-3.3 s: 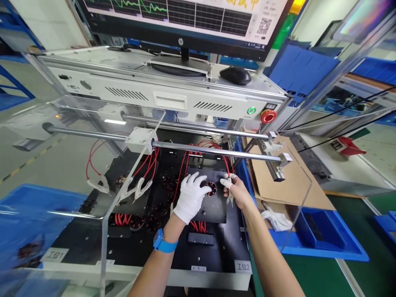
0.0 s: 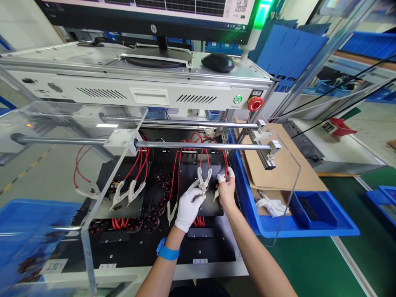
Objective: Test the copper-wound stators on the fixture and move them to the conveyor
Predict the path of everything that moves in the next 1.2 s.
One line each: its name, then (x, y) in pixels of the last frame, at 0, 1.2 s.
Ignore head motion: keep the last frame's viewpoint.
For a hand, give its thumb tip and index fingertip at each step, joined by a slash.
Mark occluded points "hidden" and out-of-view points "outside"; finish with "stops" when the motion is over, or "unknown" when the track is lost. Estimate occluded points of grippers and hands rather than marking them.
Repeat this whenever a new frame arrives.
white test clip with red leads: (219, 189) (197, 202)
white test clip with red leads: (171, 213) (174, 203)
left hand: (203, 195)/(206, 194) (181, 203)/(178, 196)
right hand: (219, 174)/(227, 166) (196, 202)/(194, 205)

